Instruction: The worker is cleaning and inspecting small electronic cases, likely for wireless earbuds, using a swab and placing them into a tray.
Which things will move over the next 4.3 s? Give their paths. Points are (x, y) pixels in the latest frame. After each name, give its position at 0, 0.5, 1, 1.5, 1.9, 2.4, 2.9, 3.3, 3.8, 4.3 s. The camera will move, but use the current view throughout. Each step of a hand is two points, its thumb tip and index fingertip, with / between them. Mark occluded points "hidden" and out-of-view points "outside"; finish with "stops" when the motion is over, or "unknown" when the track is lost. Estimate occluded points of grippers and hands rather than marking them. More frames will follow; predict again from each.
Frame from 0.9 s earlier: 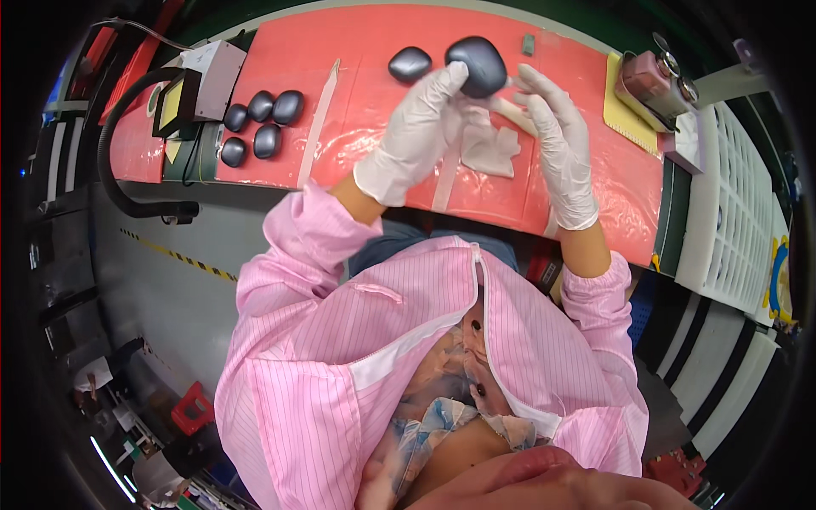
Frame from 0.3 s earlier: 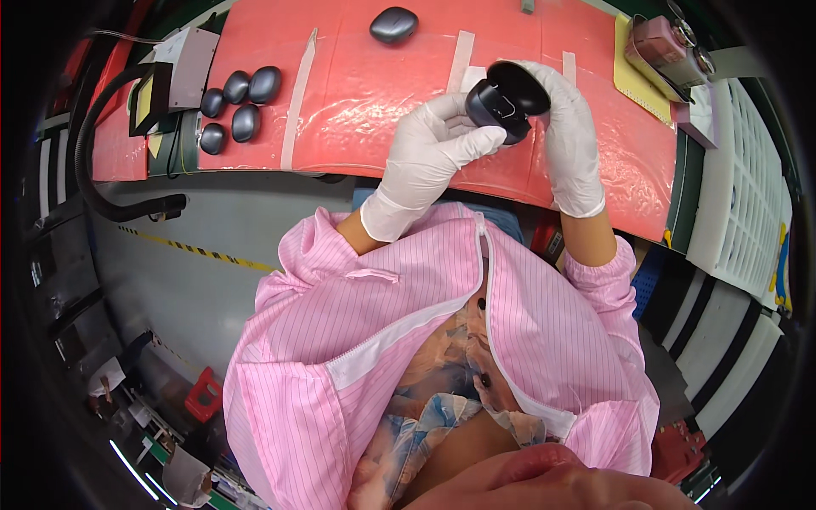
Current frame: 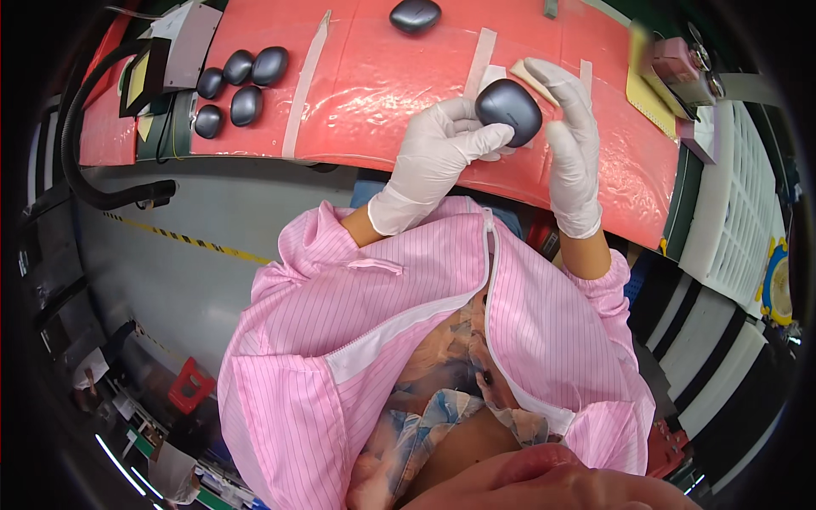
dark gray earbud case: (509, 111) (424, 184) (192, 188) (240, 198) (408, 77) (449, 121) (440, 137) (434, 141) (432, 151) (441, 164)
white cleaning cloth: (492, 76) (492, 76) (489, 108) (702, 75) (700, 59) (486, 114) (480, 133) (474, 138) (478, 147) (465, 177)
left hand: (505, 131)/(504, 114) (409, 173)/(446, 149) (177, 188)/(187, 178) (210, 183)/(249, 154) (353, 39)/(440, 40) (408, 67)/(474, 81) (403, 92)/(472, 101) (388, 92)/(467, 106) (375, 101)/(473, 112) (378, 137)/(479, 115)
right hand: (533, 115)/(528, 73) (501, 133)/(505, 89) (503, 126)/(484, 110) (699, 88)/(699, 77) (710, 73)/(705, 57) (514, 132)/(483, 112) (508, 151)/(482, 129) (508, 152)/(481, 140) (510, 155)/(488, 144) (513, 173)/(491, 163)

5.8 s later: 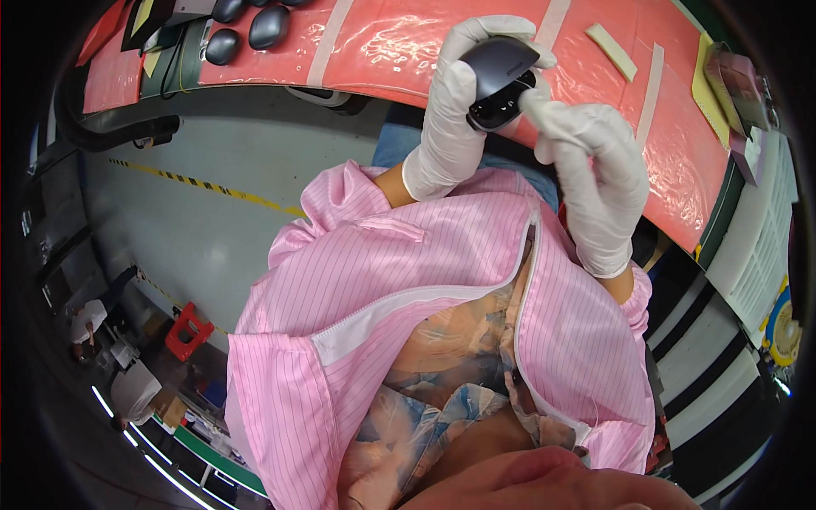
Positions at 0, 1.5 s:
white cleaning cloth: (534, 101) (606, 101)
left hand: (452, 59)/(533, 38) (460, 37)/(541, 72)
right hand: (541, 142)/(534, 116) (614, 124)/(612, 89)

